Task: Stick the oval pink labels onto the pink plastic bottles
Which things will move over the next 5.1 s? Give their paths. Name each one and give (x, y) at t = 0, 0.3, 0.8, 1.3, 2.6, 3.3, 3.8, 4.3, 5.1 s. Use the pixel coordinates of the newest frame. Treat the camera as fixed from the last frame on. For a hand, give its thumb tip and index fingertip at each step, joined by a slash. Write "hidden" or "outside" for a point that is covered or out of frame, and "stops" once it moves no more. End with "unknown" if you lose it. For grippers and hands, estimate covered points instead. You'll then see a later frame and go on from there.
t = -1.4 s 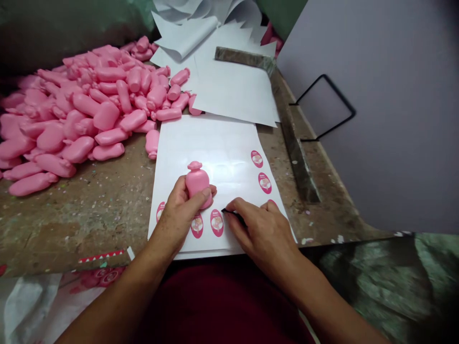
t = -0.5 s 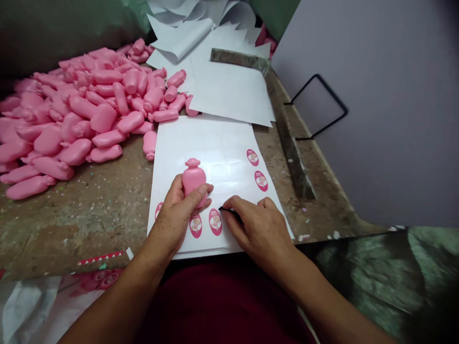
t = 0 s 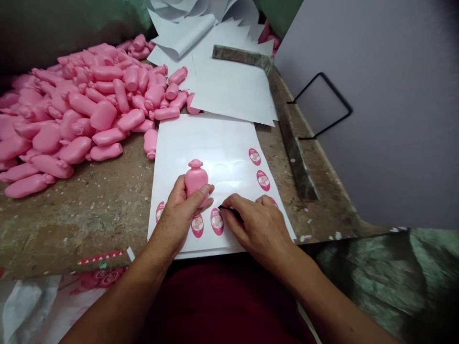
pink plastic bottle: (196, 183) (195, 182) (195, 183) (211, 198) (219, 210) (217, 209) (160, 230) hidden hidden
oval pink label: (217, 222) (217, 222) (216, 221) (230, 223) (224, 219) (220, 215) (158, 234) hidden hidden
small black pointed tool: (227, 208) (232, 210) (231, 210) hidden hidden (249, 200) (254, 195) (228, 208) (223, 212)
left hand: (212, 184)/(204, 180) (209, 184)/(202, 177) (206, 181)/(201, 178) (218, 190)/(221, 183) (217, 193)/(227, 187) (242, 234)/(223, 191) (161, 232)/(168, 212) (101, 166)/(111, 156) (181, 201)/(183, 189)
right hand: (226, 208)/(225, 211) (230, 209)/(229, 212) (221, 209)/(229, 214) (233, 203)/(247, 215) (229, 200)/(238, 214) (229, 200)/(237, 196) (235, 196)/(242, 196) (215, 208)/(212, 208) (217, 209)/(217, 212)

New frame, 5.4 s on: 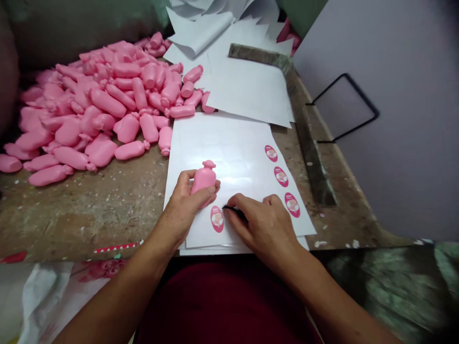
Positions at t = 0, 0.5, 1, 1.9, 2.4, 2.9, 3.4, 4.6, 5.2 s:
pink plastic bottle: (204, 182) (204, 181) (200, 182) (223, 205) (226, 207) (226, 206) (125, 249) hidden hidden
pink plastic bottle: (130, 150) (130, 150) (130, 150) (130, 150) (130, 150) (130, 150) (130, 150) (175, 168) (183, 173)
oval pink label: (217, 219) (217, 219) (217, 219) (229, 215) (229, 213) (228, 213) (122, 257) hidden hidden
small black pointed tool: (235, 210) (233, 211) (235, 210) hidden hidden (278, 200) hidden (212, 208) (212, 201)
white label backing sheet: (233, 176) (233, 176) (233, 176) (233, 176) (233, 176) (233, 176) (233, 176) (250, 178) (252, 182)
left hand: (219, 185)/(206, 175) (217, 184)/(210, 173) (212, 181)/(205, 172) (210, 175)/(231, 184) (211, 178)/(233, 186) (241, 205)/(234, 187) (137, 258)/(144, 233) (188, 166)/(185, 158) (190, 170)/(191, 160)
right hand: (229, 206)/(229, 210) (228, 206)/(229, 212) (229, 207)/(230, 210) (239, 201)/(244, 212) (237, 201)/(242, 213) (252, 192)/(255, 199) (240, 201)/(243, 207) (208, 206)/(206, 207) (209, 197)/(208, 201)

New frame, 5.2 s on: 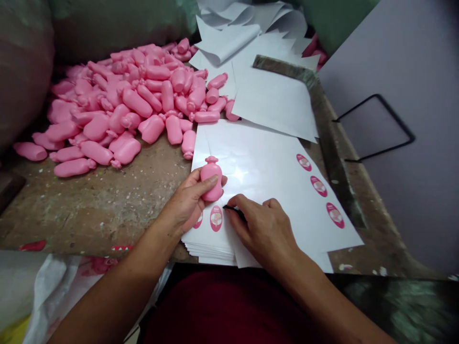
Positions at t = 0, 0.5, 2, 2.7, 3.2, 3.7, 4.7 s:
pink plastic bottle: (212, 180) (212, 180) (251, 225) (253, 224) (247, 224) (167, 258) hidden
pink plastic bottle: (127, 152) (127, 152) (127, 152) (127, 152) (127, 152) (127, 152) (155, 166)
oval pink label: (216, 219) (216, 219) (244, 227) (245, 226) (241, 225) (162, 255) hidden
small black pointed tool: (235, 210) (233, 210) hidden hidden (294, 212) (272, 217) (216, 210)
white label backing sheet: (275, 189) (275, 189) (275, 189) (275, 189) (275, 189) (275, 189) (291, 201)
left hand: (217, 177)/(216, 166) (220, 177)/(219, 167) (243, 188)/(250, 198) (243, 191)/(252, 198) (261, 222)/(250, 200) (168, 244)/(181, 231) (157, 164)/(149, 148)
right hand: (232, 206)/(230, 210) (230, 206)/(228, 210) (253, 213)/(261, 224) (255, 211)/(262, 224) (269, 203)/(272, 210) (252, 212)/(257, 221) (214, 210)/(213, 212)

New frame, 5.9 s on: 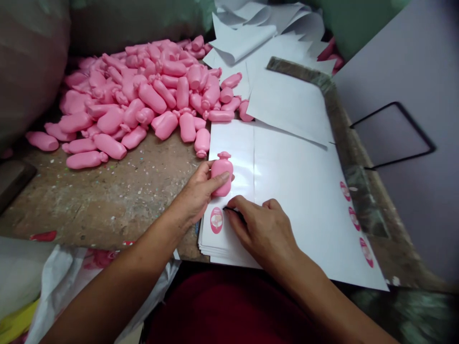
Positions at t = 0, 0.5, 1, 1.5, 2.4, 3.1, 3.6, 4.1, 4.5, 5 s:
pink plastic bottle: (222, 176) (223, 176) (226, 178) (256, 224) (256, 223) (258, 225) (253, 221) hidden hidden hidden
oval pink label: (217, 220) (217, 220) (234, 242) (256, 230) (259, 227) (260, 226) (252, 224) hidden hidden hidden
white label backing sheet: (305, 196) (305, 196) (305, 196) (305, 196) (305, 196) (305, 196) (305, 196) (305, 196) (300, 201) (288, 202)
left hand: (231, 172)/(226, 162) (232, 173)/(227, 163) (234, 173)/(228, 163) (248, 192)/(259, 197) (238, 193)/(261, 196) (254, 204)/(261, 199) (279, 253)/(253, 200) unknown
right hand: (232, 207)/(232, 213) (233, 208)/(231, 211) (236, 221)/(253, 233) (266, 215)/(268, 228) (270, 214)/(273, 229) (267, 213)/(270, 228) (292, 206)/(290, 216) (386, 228)/(374, 238) (392, 250)/(371, 256) (382, 258)/(360, 261)

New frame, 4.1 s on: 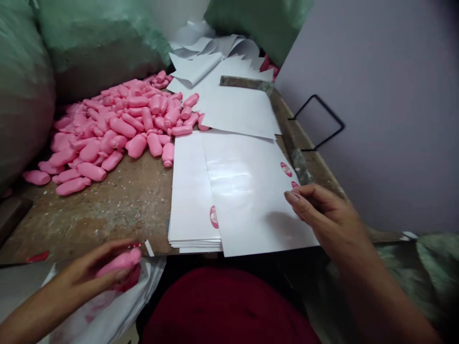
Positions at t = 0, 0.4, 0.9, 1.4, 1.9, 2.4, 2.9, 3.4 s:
pink plastic bottle: hidden hidden hidden hidden hidden (165, 157) (240, 214) (256, 229)
small black pointed tool: hidden hidden hidden (262, 208) (268, 203) (288, 207) (288, 212) (281, 210)
white label backing sheet: (255, 188) (252, 188) (237, 190) (222, 190) (222, 186) stops
right hand: (286, 193)/(292, 204) (292, 208)/(292, 218) (301, 218)/(297, 226) (251, 204)/(251, 209) (256, 199)/(256, 205) (282, 204)/(272, 200) (279, 208)/(275, 207) (276, 206)/(272, 209)

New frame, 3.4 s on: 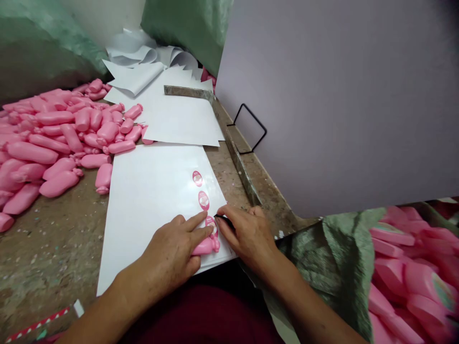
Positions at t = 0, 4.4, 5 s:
small black pointed tool: (224, 220) (229, 209) (227, 219)

